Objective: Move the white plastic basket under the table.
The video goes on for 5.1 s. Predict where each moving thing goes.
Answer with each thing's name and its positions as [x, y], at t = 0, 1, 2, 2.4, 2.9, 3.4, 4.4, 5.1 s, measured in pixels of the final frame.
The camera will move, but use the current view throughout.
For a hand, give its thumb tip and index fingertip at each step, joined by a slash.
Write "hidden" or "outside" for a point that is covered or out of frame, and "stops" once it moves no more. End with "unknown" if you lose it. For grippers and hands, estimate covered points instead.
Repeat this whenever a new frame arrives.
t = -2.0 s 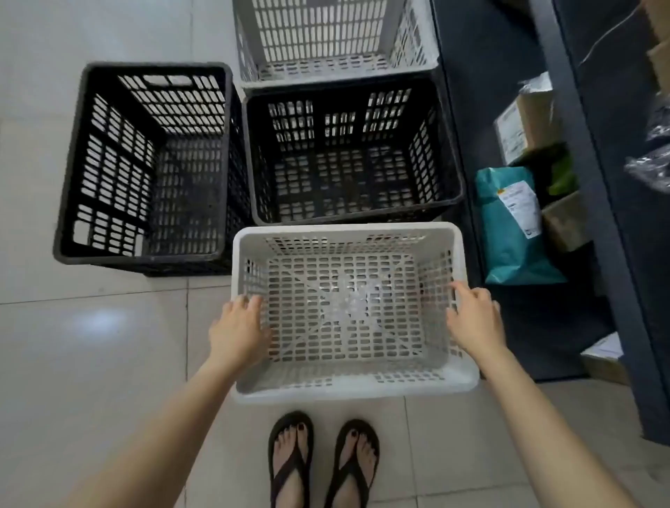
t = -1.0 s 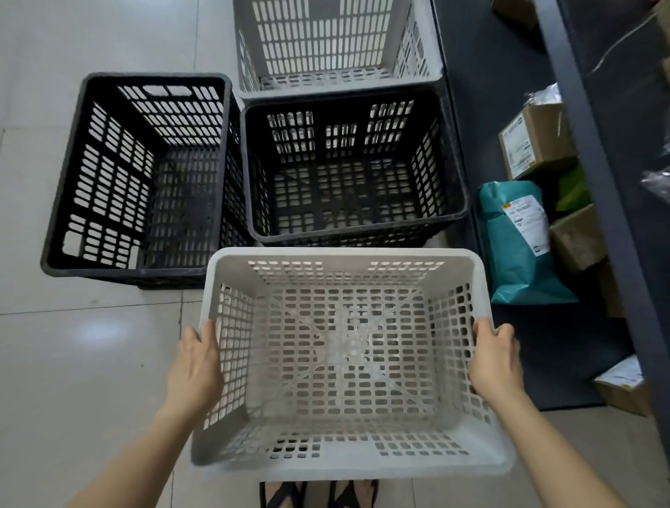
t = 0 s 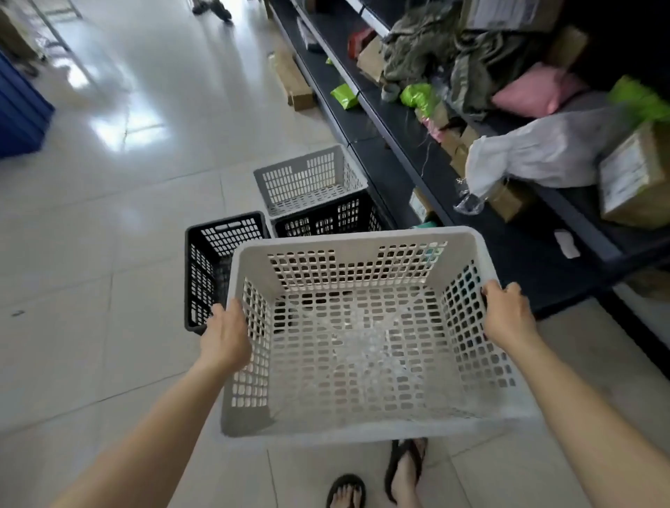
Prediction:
white plastic basket: [368, 337] outside outside outside [656, 457] [640, 463] [648, 457] [648, 457]
left hand: [228, 335]/[237, 312] [538, 422]/[543, 386] outside outside [665, 374]/outside [653, 383]/outside outside outside
right hand: [501, 316]/[490, 294] outside outside outside outside outside outside outside

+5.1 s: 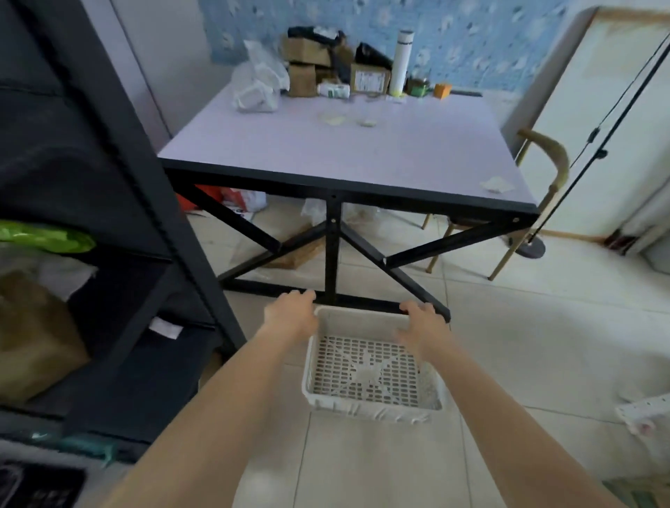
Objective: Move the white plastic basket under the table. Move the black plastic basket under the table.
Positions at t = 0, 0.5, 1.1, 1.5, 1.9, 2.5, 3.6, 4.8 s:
left hand: [312, 315]/[312, 295] outside unknown
right hand: [399, 327]/[400, 303] outside/[220, 456] unknown

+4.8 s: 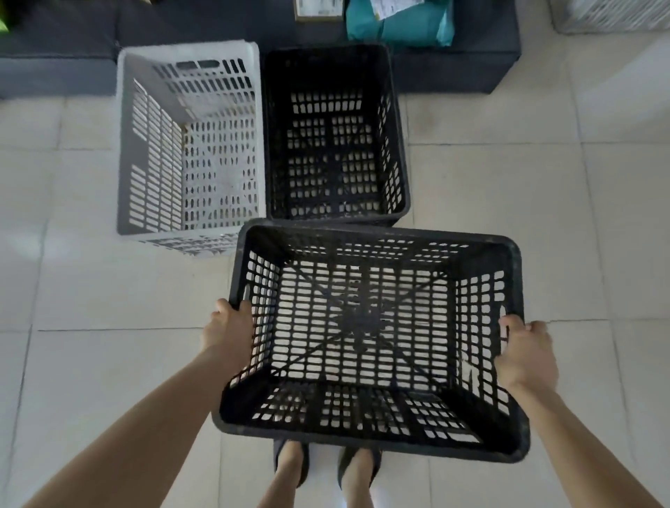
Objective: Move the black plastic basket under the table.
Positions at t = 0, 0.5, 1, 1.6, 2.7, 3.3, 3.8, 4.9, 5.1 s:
black plastic basket: [371, 335] [553, 324] outside outside outside outside outside outside outside
left hand: [234, 338]/[240, 310] [378, 252]/[374, 225] outside outside outside outside outside outside outside
right hand: [512, 359]/[503, 322] outside outside outside outside outside outside outside outside

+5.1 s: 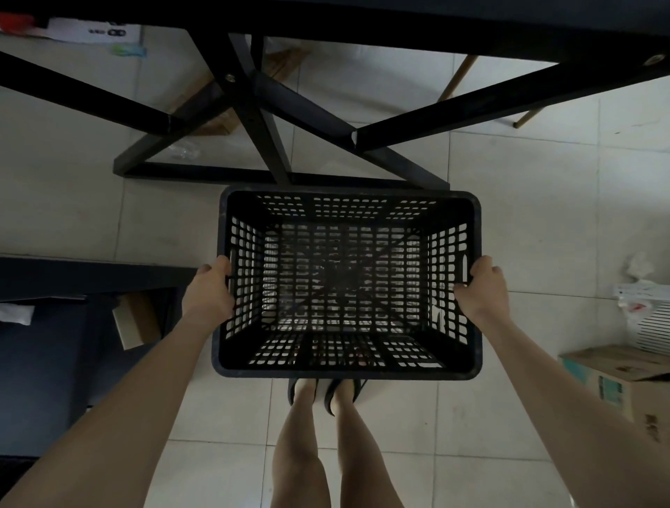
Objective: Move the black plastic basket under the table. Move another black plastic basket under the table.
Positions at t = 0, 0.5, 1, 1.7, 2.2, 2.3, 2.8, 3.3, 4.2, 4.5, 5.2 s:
black plastic basket: [347, 283] [317, 312] stops
left hand: [225, 293]/[228, 274] [229, 293]/[224, 280] outside/[59, 474] unknown
right hand: [462, 286]/[472, 272] [429, 289]/[444, 259] [262, 422]/[265, 352] unknown

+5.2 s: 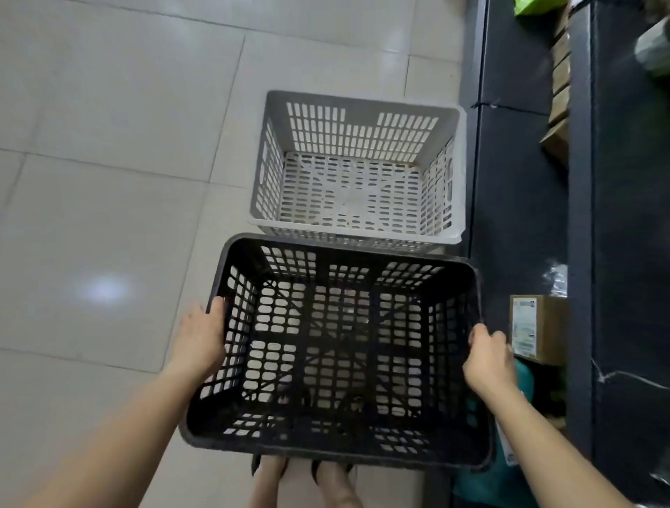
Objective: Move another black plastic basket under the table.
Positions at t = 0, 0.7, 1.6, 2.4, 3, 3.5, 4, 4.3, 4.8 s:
black plastic basket: [340, 351] outside hidden hidden hidden hidden hidden hidden hidden
left hand: [208, 333]/[216, 311] outside unknown
right hand: [483, 354]/[477, 339] outside unknown

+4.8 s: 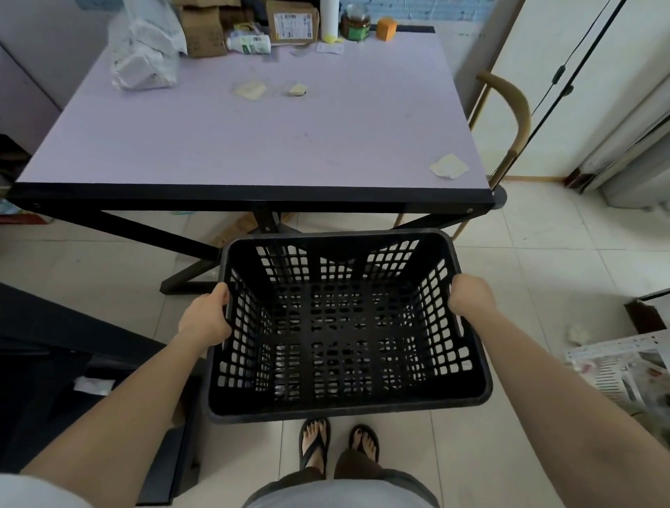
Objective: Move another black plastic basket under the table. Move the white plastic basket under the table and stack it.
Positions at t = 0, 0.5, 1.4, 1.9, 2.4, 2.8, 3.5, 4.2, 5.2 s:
black plastic basket: [343, 327] [351, 325] [364, 362] [364, 362] hidden hidden hidden hidden hidden
left hand: [225, 327]/[225, 304] [233, 326]/[233, 302] [203, 340]/[193, 316] outside unknown
right hand: [461, 296]/[457, 293] [465, 299]/[462, 296] [379, 292]/[386, 267] [171, 486]/[169, 442] outside unknown

